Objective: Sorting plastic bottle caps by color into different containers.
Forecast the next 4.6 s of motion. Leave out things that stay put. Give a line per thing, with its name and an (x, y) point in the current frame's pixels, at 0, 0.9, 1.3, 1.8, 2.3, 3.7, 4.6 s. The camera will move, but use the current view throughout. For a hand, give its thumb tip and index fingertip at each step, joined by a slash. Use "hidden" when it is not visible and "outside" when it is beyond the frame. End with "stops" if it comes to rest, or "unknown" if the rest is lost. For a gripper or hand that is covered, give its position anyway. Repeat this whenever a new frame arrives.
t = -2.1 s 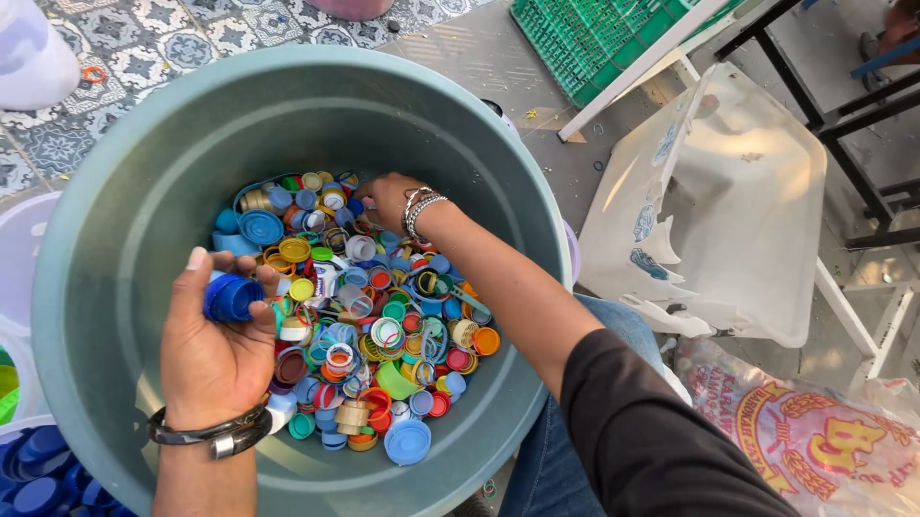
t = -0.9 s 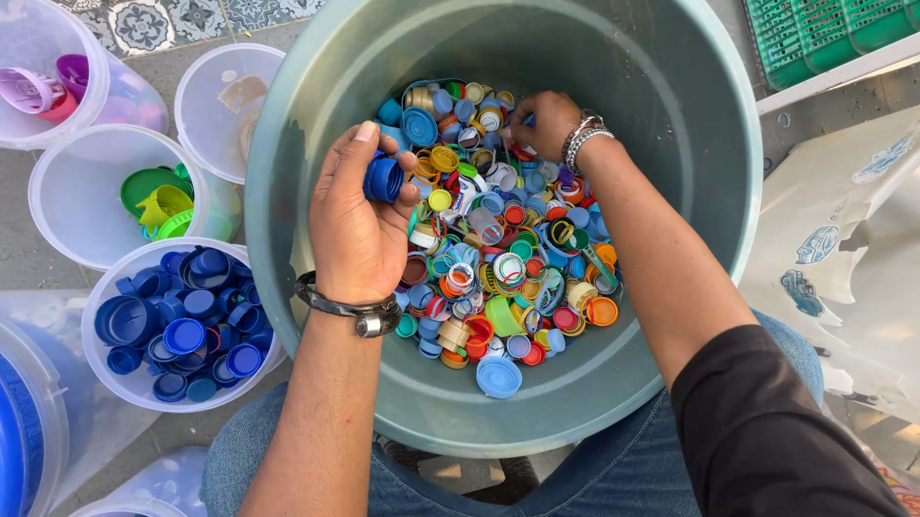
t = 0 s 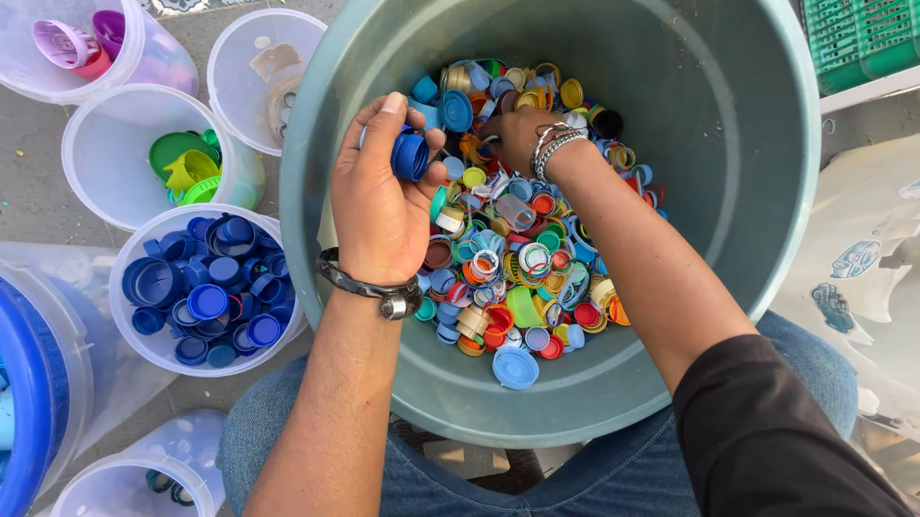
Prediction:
first bunch of blue bottle caps: (408, 154) (460, 158) (440, 149) (436, 146) (438, 165) (508, 196) (517, 214)
pile of mixed bottle caps: (525, 215) (525, 215) (525, 215) (525, 215) (565, 222) (514, 228) (514, 228)
left hand: (385, 108)/(397, 105) (401, 104)/(462, 99) (361, 97)/(435, 84) (360, 111)/(437, 83) (376, 106)/(433, 99) (559, 207)/(537, 171) (550, 217)/(542, 179)

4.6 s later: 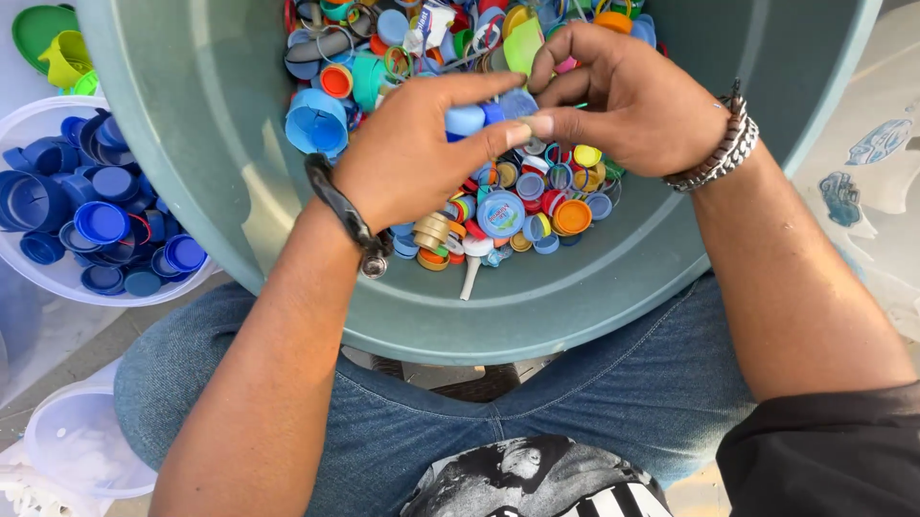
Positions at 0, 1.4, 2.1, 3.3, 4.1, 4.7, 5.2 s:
first bunch of blue bottle caps: (477, 118) (387, 37) (400, 52) (407, 61) (409, 92) (410, 112) (255, 177)
dark blue bottle cap: hidden hidden hidden hidden hidden (477, 108) (556, 103)
left hand: (518, 121)/(511, 70) (442, 33)/(424, 14) (459, 47)/(444, 13) (468, 62)/(453, 33) (397, 151)/(401, 149) (456, 122)/(456, 112) (324, 214)/(302, 156)
right hand: (536, 130)/(526, 94) (778, 120)/(744, 110) (523, 113)/(517, 94) (530, 122)/(504, 109) (545, 135)/(511, 119) (480, 144)/(482, 92) (512, 127)/(514, 114)

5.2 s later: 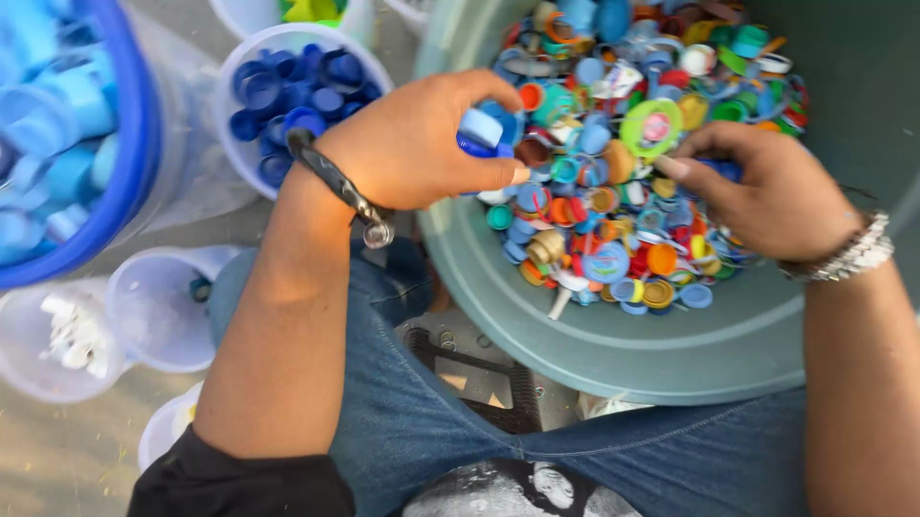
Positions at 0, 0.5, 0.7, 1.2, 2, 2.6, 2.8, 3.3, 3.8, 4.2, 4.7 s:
first bunch of blue bottle caps: (483, 132) (196, 72) (224, 95) hidden hidden hidden hidden hidden hidden hidden hidden
dark blue bottle cap: (722, 171) (352, 128) hidden hidden hidden hidden hidden hidden hidden hidden hidden
pile of mixed bottle caps: (632, 151) (632, 151) (632, 151) (632, 151) (632, 151) (596, 166) (590, 181) (578, 171) (580, 147) (563, 169) (578, 161)
left hand: (524, 178)/(518, 132) (237, 72)/(222, 64) (250, 99)/(238, 93) (244, 77)/(233, 96) (546, 52)/outside (542, 90)/(486, 97) (533, 99)/(501, 124) (578, 64)/(589, 89) (556, 66)/(481, 35) (506, 63)/(493, 86) (550, 72)/(514, 80)
right hand: (673, 177)/(675, 169) (342, 149)/(345, 133) (312, 125)/(296, 91) (383, 11)/outside (665, 176)/(666, 133) (689, 159)/(704, 175) (682, 168)/(656, 185) (627, 151)/(606, 148) (702, 138)/(717, 141) (677, 141)/(629, 146) (649, 146)/(648, 133)

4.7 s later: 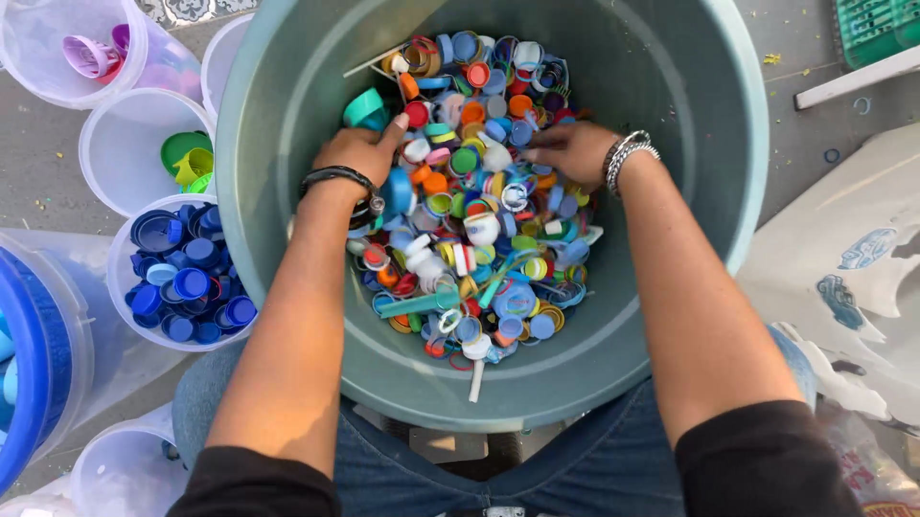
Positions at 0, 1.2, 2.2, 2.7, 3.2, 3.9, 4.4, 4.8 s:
second bunch of blue bottle caps: hidden (416, 148) (430, 175) (425, 168) (437, 185) hidden hidden (469, 198)
left hand: (406, 131)/(384, 146) (416, 153)/(425, 135) (431, 149)/(441, 153) (452, 166)/(441, 163) (471, 187)/(452, 176) (484, 248)/(465, 229) (490, 237)/(474, 218) (518, 198)/(494, 162)
right hand: (528, 160)/(528, 146) (488, 197)/(465, 181) (483, 190)/(470, 160) (489, 193)/(482, 166) (499, 172)/(502, 145) (513, 244)/(509, 223) (506, 223)/(502, 199) (491, 152)/(513, 157)

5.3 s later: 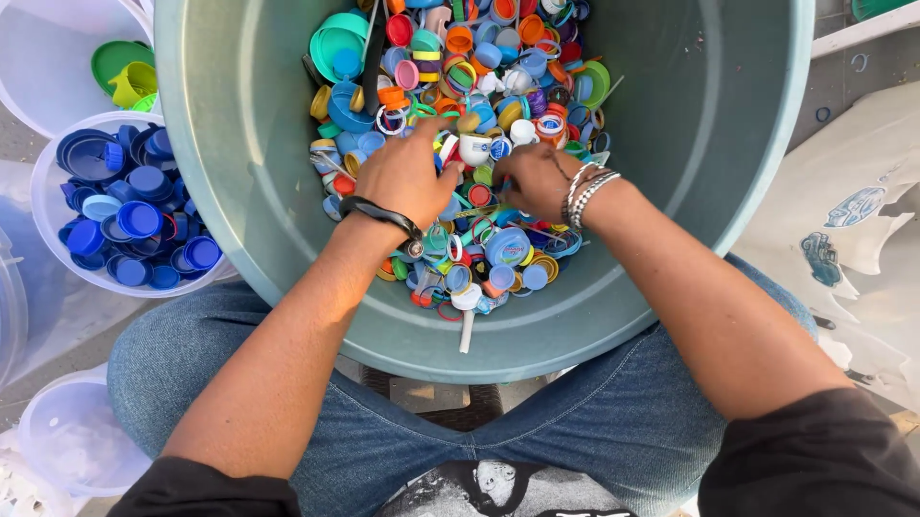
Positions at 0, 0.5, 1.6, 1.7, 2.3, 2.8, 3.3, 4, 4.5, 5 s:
second bunch of blue bottle caps: hidden hidden (456, 146) (422, 120) (400, 130) (421, 152) (370, 115) (431, 185) (364, 118) (347, 112)
left hand: (458, 167)/(436, 113) (481, 182)/(455, 159) (445, 101)/(480, 145) (420, 92)/(452, 113) (392, 80)/(415, 80) (399, 98)/(434, 124) (327, 52)/(384, 62) (448, 121)/(474, 139) (341, 60)/(379, 79) (311, 53)/(352, 34)
right hand: (512, 187)/(501, 171) (512, 221)/(501, 176) (521, 99)/(527, 104) (523, 109)/(527, 95) (471, 221)/(467, 201) (462, 164)/(455, 141) (467, 191)/(471, 166) (469, 162)/(464, 110) (479, 182)/(473, 163) (461, 195)/(458, 172)

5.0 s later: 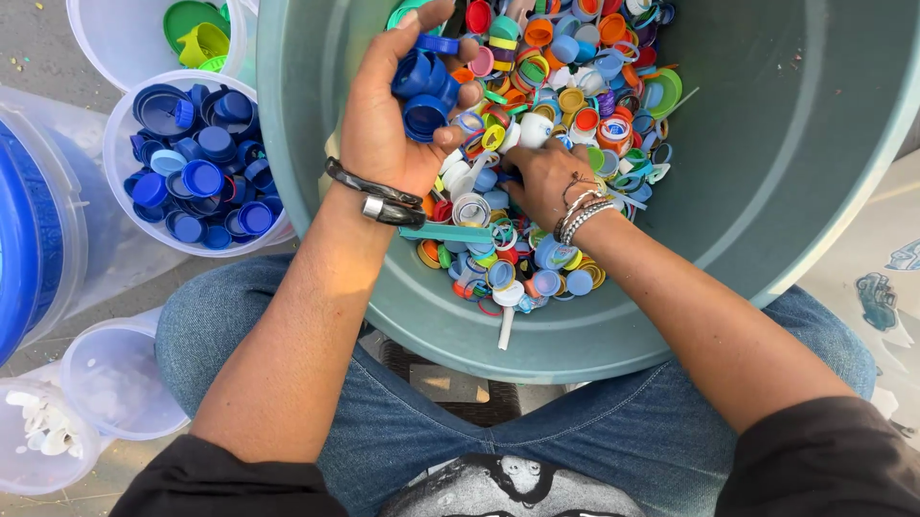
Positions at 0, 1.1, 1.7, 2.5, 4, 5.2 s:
second bunch of blue bottle caps: (425, 89) (371, 62) (446, 106) (488, 151) (441, 76) (419, 86)
left hand: (403, 25)/(443, 10) outside (435, 41)/(460, 66) (523, 119)/(523, 111) (419, 8)/(450, 13) (391, 13)/(433, 14)
right hand: (509, 189)/(508, 166) (450, 131)/(450, 84) (518, 116)/(509, 64) (526, 144)/(518, 84) unknown

